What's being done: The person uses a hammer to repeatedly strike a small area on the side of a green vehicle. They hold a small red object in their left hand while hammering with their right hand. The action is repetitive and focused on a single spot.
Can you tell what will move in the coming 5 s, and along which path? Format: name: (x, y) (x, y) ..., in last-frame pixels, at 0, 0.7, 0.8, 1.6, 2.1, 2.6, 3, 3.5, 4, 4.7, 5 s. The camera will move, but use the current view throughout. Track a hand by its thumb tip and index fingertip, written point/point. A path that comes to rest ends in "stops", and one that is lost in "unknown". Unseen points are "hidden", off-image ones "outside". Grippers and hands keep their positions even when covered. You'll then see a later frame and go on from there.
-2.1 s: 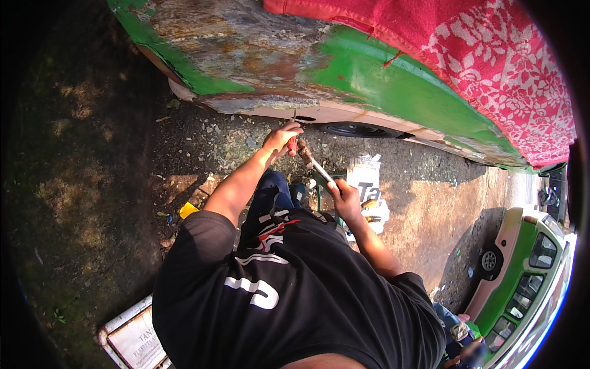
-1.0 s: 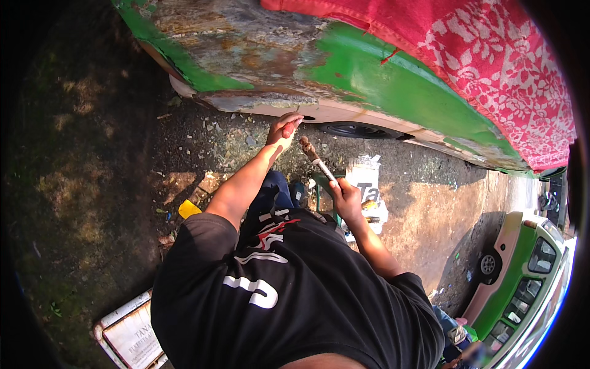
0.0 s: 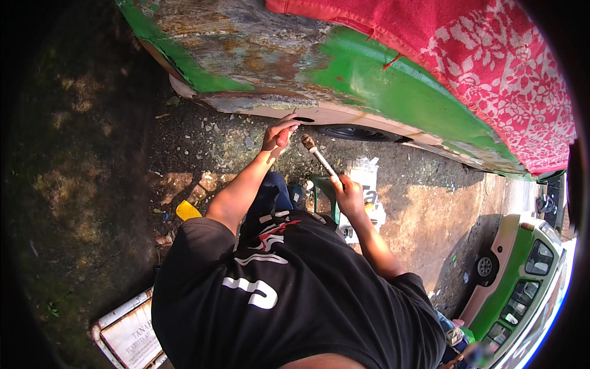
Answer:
metal-handled hammer: (321, 159) (319, 158) (319, 159) (298, 164) (307, 158) (308, 160) (292, 154) (295, 147) (312, 153) (287, 134) (293, 135)
red-handled screwdriver: (284, 135) (283, 134) (283, 134) (284, 129) (285, 129) (283, 130) (285, 128) (288, 126) (267, 138) (239, 130) (240, 128)
left hand: (294, 131)/(298, 124) (296, 130)/(299, 125) (296, 130)/(299, 124) (296, 125)/(298, 120) (297, 125)/(299, 121) (295, 125)/(298, 120) (296, 122)/(297, 118) (299, 122)/(300, 120) (277, 133)/(279, 128) (249, 124)/(250, 119) (250, 126)/(251, 122)
right hand: (332, 179)/(339, 187) (330, 180)/(336, 184) (331, 179)/(337, 184) (316, 179)/(320, 176) (323, 178)/(331, 180) (325, 179)/(331, 180) (313, 171)/(322, 171) (314, 163)/(325, 167) (326, 172)/(331, 174) (301, 155)/(312, 165) (302, 155)/(310, 168)

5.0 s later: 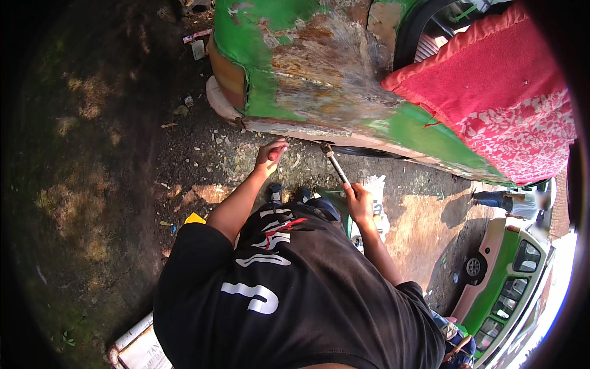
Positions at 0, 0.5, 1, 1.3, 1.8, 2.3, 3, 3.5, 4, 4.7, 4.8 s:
metal-handled hammer: (336, 165) (331, 167) (331, 168) (333, 173) (301, 168) (318, 171) (317, 170) (287, 160) (257, 155) (267, 155) (269, 156)
red-handled screwdriver: (276, 151) (277, 151) (281, 148) (287, 152) (284, 150) (281, 153) (270, 147) (268, 140) stops
left hand: (284, 150)/(287, 146) (285, 148)/(288, 143) (290, 146)/(292, 142) (291, 154)/(294, 147) (290, 146)/(293, 142) (285, 151)/(289, 147) (280, 145)/(279, 142) (281, 141)/(279, 140) stops
right hand: (345, 184)/(349, 194) (340, 184)/(344, 191) (342, 187)/(345, 192) (342, 190)/(347, 197) (317, 186)/(321, 186) (330, 189)/(336, 197) (330, 187)/(337, 195) (308, 176)/(309, 165) (286, 171)/(273, 156) (293, 175)/(286, 159) (293, 174)/(286, 159)

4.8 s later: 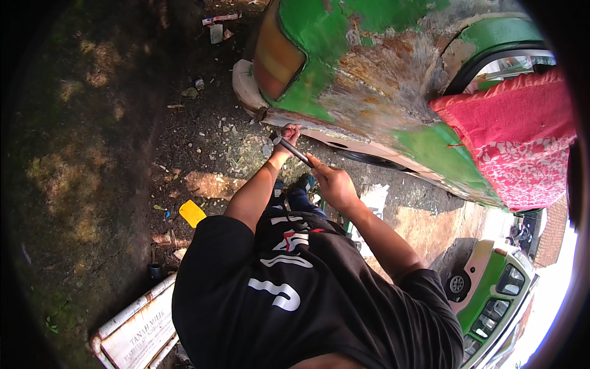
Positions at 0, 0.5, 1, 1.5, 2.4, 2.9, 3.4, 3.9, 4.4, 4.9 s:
metal-handled hammer: (294, 150) (293, 145) (296, 137) (297, 140) (319, 149) (334, 143) (299, 141) (299, 141) (305, 139) (325, 136)
red-handled screwdriver: (289, 132) (287, 130) (294, 129) (294, 132) (294, 147) (286, 137) (292, 132) (291, 129) (297, 131) (294, 136)
left hand: (299, 133)/(298, 133) (300, 128)/(298, 126) (303, 129)/(302, 127) (302, 128)/(303, 127) (303, 145)/(302, 141) (298, 134)/(299, 131) (301, 133)/(302, 130) (302, 129)/(303, 127) (302, 131)/(304, 130) (303, 135)/(304, 132)
right hand: (316, 173)/(310, 156) (318, 167)/(312, 150) (316, 160)/(311, 145) (317, 158)/(314, 143) (334, 171)/(333, 158) (347, 167)/(347, 154) (322, 161)/(313, 144) (321, 159)/(314, 143) (326, 158)/(321, 144) (341, 161)/(339, 144)

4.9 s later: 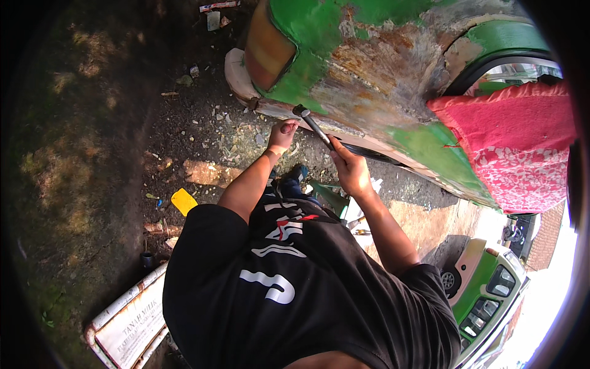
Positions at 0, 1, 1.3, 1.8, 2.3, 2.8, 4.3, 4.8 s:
metal-handled hammer: (317, 130) (327, 141) (326, 143) (344, 166) (347, 165) (348, 179) (341, 154) (347, 157)
red-handled screwdriver: (287, 127) (302, 121) (304, 122) (313, 134) (284, 132) (283, 119) (292, 143) (288, 136)
left hand: (296, 127)/(297, 124) (305, 118)/(307, 119) (308, 122)/(309, 123) (309, 133)/(313, 131) (294, 130)/(295, 126) (294, 119)/(295, 118) (297, 139)/(300, 136) (294, 132)/(297, 129)
right hand: (332, 156)/(331, 139) (332, 164)/(333, 149) (334, 170)/(337, 152) (341, 190)/(346, 178) (348, 190)/(351, 178) (353, 202)/(354, 189) (346, 182)/(350, 166) (351, 186)/(354, 169)

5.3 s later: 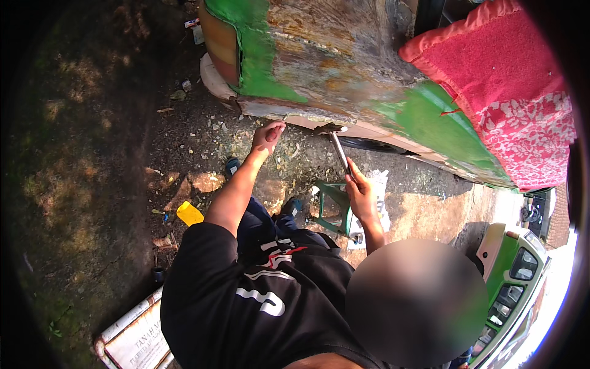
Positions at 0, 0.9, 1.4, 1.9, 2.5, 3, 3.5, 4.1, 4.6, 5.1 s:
metal-handled hammer: (338, 148) (302, 132) (328, 138) (319, 146) (338, 152) (339, 155) (298, 134) (330, 154) (328, 155) (306, 141)
red-handled screwdriver: (273, 134) (283, 116) (294, 116) (296, 121) (276, 142) (275, 125) (274, 113) (270, 135) (268, 130) (272, 124)
left hand: (283, 129)/(285, 125) (292, 115)/(292, 115) (297, 113)/(298, 112) (294, 123)/(298, 121) (281, 140)/(283, 133) (283, 122)/(283, 119) (282, 116)/(283, 115) (277, 131)/(280, 129) (276, 129)/(277, 129) (279, 125)/(280, 125)
right hand: (346, 178)/(347, 161) (320, 159)/(318, 139) (329, 161)/(330, 144) (324, 172)/(327, 155) (344, 182)/(346, 165) (344, 184)/(347, 167) (315, 164)/(313, 145) (337, 181)/(341, 164) (335, 182)/(338, 166) (319, 174)/(320, 152)

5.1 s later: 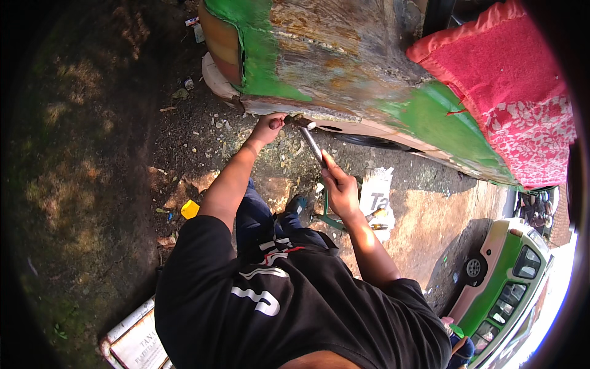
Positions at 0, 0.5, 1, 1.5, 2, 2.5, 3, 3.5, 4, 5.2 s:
metal-handled hammer: (311, 141) (328, 147) (333, 152) (305, 146) (319, 154) (328, 160) (325, 166) (332, 172) (329, 175) (303, 161)
red-handled screwdriver: (276, 123) (276, 140) (273, 131) (273, 125) (274, 141) (271, 137) (275, 142) (267, 142) (280, 148) (284, 134)
left hand: (283, 124)/(284, 124) (279, 139)/(280, 141) (281, 131)/(282, 131) (281, 125)/(285, 124) (279, 139)/(281, 141) (278, 142)/(276, 134) (281, 139)/(282, 134) (276, 148)/(273, 148) (288, 148)/(282, 146) (286, 138)/(283, 136)
right hand: (324, 174)/(325, 152) (336, 178)/(339, 157) (341, 183)/(344, 164) (318, 176)/(318, 155) (328, 183)/(329, 166) (336, 188)/(339, 172) (337, 191)/(338, 176) (343, 198)/(343, 182) (341, 199)/(341, 184) (321, 187)/(318, 173)

